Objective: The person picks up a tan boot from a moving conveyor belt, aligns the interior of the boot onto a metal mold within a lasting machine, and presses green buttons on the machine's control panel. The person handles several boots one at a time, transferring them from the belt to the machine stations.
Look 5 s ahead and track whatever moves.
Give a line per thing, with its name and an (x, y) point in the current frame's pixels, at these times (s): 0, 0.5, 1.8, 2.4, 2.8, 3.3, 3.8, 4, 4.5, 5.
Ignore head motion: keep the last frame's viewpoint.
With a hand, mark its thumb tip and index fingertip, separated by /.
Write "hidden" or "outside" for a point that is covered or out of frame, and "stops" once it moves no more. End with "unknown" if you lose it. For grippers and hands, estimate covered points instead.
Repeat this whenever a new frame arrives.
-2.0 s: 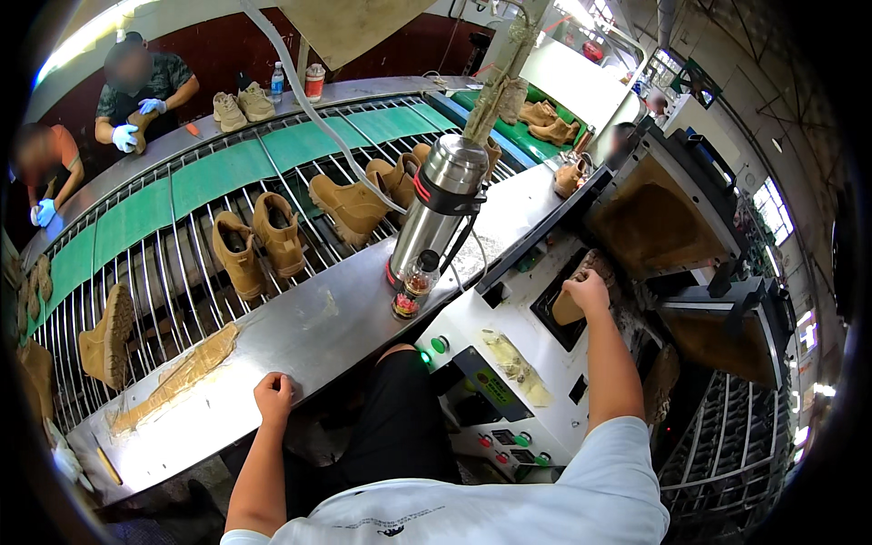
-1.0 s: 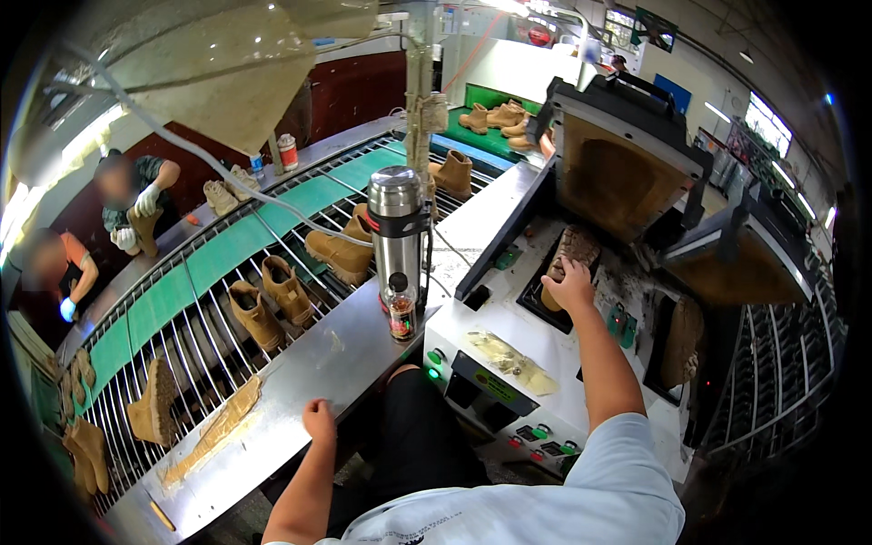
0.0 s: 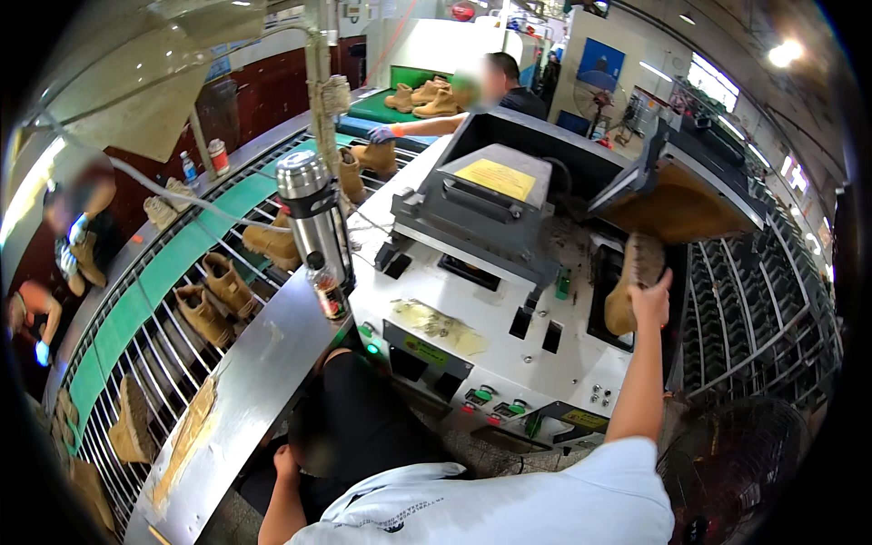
tan suede boot: (634, 283) (619, 323) (177, 344) (190, 333) stops
tan suede boot: (131, 424) (131, 424) (131, 424) (137, 419) (136, 406) (258, 419) (569, 371) (621, 329) (625, 279) (620, 285)
left hand: (292, 445)/(295, 443) (361, 419)/(351, 391) (194, 366)/(176, 359) (136, 428)/(129, 437) (132, 413)/(126, 413) (269, 470)/(246, 441) (408, 411)/(407, 410) (407, 412)/(404, 409) (397, 411)/(397, 410) (417, 411)/(414, 409)
right hand: (634, 293)/(673, 269) (592, 357)/(610, 338) (254, 399)/(260, 398) (265, 405)/(270, 405) (257, 405)/(259, 403) (299, 417)/(291, 410) (605, 399)/(582, 366) (639, 350)/(667, 307) (626, 263)/(656, 236) (623, 306)/(633, 297)

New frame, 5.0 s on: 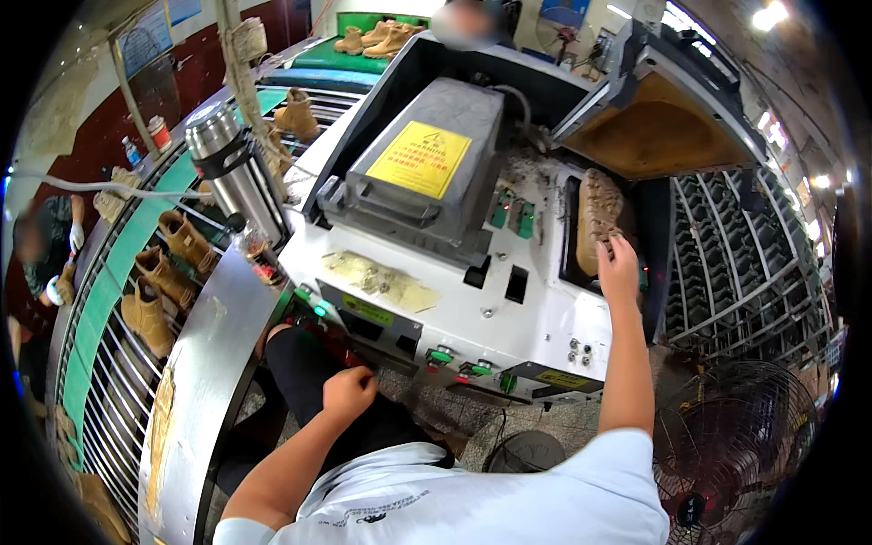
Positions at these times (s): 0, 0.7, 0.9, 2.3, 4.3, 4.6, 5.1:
left hand: (374, 378)/(370, 375) (396, 366)/(396, 366) (258, 335)/(259, 337) (229, 343)/(230, 353) (226, 349)/(226, 360) (234, 347)/(233, 356) (240, 351)/(240, 358)
right hand: (601, 246)/(612, 236) (486, 397)/(481, 402) (389, 370)/(391, 360) (392, 312)/(384, 315) (388, 357)/(390, 348) (371, 240)/(375, 206) (423, 145)/(465, 110)

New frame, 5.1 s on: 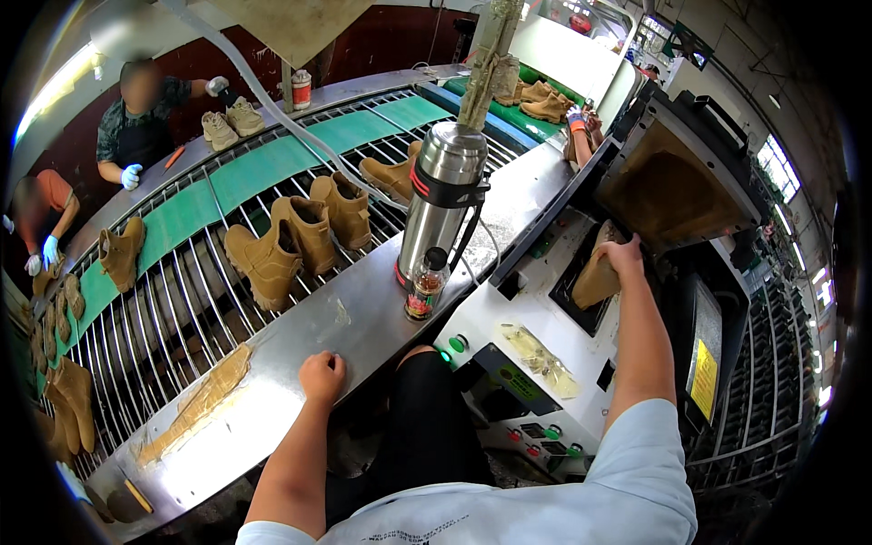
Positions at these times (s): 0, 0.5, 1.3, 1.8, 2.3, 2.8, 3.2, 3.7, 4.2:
tan suede boot: (599, 268) (633, 323) (219, 366) (211, 283) (202, 293) stops
tan suede boot: (121, 253) (121, 253) (121, 253) (121, 253) (121, 253) (126, 240) (123, 290) (188, 441) (206, 441)
left hand: (336, 360)/(331, 366) (337, 377)/(331, 366) (212, 399)/(212, 379) (227, 318)/(206, 296) (180, 329)/(164, 307) (132, 257)/(123, 253) (118, 282)/(117, 291) (185, 472)/(185, 480) (196, 442)/(191, 445)
right hand: (601, 256)/(636, 237) (599, 340)/(632, 338) (343, 399)/(337, 379) (307, 375)/(306, 366) (268, 345)/(266, 336) (268, 350)/(269, 347) (264, 347)/(266, 345) (300, 381)/(294, 375) (386, 444)/(382, 436)

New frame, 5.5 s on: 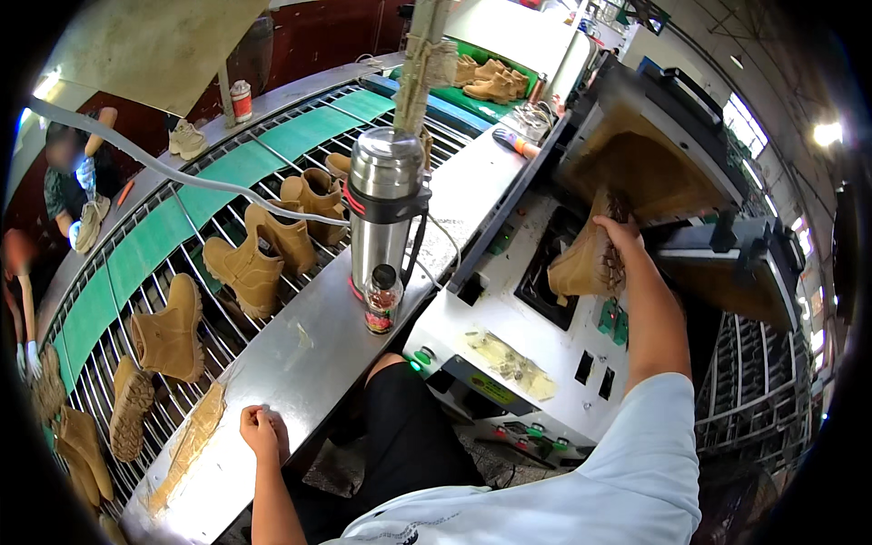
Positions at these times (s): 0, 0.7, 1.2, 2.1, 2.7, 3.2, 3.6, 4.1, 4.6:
tan suede boot: (666, 338) (666, 338) (671, 339) (684, 397) (201, 454) (180, 438) (157, 372) (161, 355) (161, 355)
tan suede boot: (593, 255) (573, 269) stops
tan suede boot: (131, 407) (131, 407) (131, 407) (131, 407) (131, 407) (131, 407) (131, 407) (131, 407) (123, 335)
left hand: (259, 411)/(261, 410) (289, 395)/(291, 391) (369, 375)/(377, 377) (291, 418)/(293, 415) (217, 507)/(210, 471) (208, 454)/(183, 455) (182, 383)/(159, 391) (173, 389)/(149, 374) (132, 365)/(124, 366)
right hand: (598, 220)/(628, 214) (590, 308)/(603, 293) (664, 361)/(688, 347) (654, 407)/(666, 407) (339, 525)/(303, 488) (401, 461)/(397, 439) (354, 430)/(351, 418) (281, 392)/(283, 386) (281, 391)/(285, 390)

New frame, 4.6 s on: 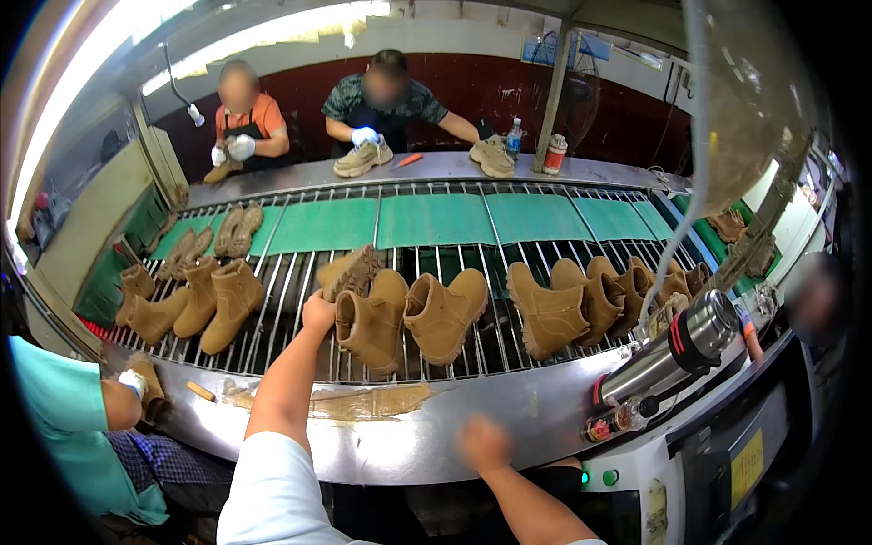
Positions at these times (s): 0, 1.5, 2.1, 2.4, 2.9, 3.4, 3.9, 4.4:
tan suede boot: (347, 274) outside hidden hidden hidden hidden hidden hidden
left hand: (336, 302)/(323, 294) outside (565, 543)/(566, 539) (564, 540)/(565, 535) (563, 543)/(563, 538) outside (500, 482)/(501, 486) (398, 450)/(402, 456)
right hand: (467, 426)/(469, 427) outside unknown

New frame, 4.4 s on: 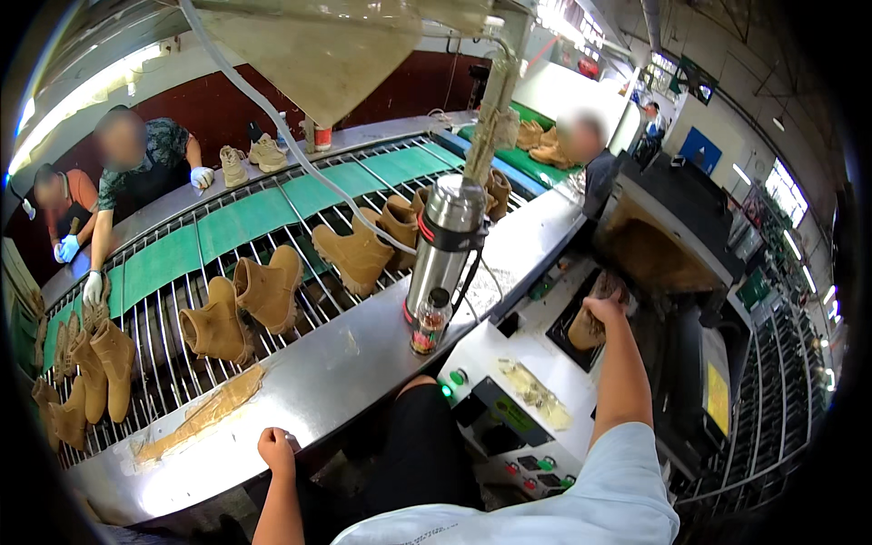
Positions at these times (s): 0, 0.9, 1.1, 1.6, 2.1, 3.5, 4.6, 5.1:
tan suede boot: (594, 312) (584, 368) (401, 403) (178, 453) (187, 435) (191, 343) (215, 331) (215, 331)
tan suede boot: hidden hidden hidden hidden (155, 379) (155, 379) (167, 371) (165, 359)
left hand: (273, 431)/(280, 435) (379, 447)/(377, 427) (351, 455)/(366, 408) (187, 493)/(179, 476) (222, 473)/(202, 462) (215, 355)/(197, 347) (181, 319)/(175, 335) (139, 343)/(141, 349)
right hand: (582, 300)/(622, 285) (567, 391)/(588, 374) (432, 444)/(440, 401) (570, 327)/(585, 315) (580, 323)/(590, 319) (615, 309)/(625, 308) (597, 427)/(598, 426) (590, 450)/(591, 448)

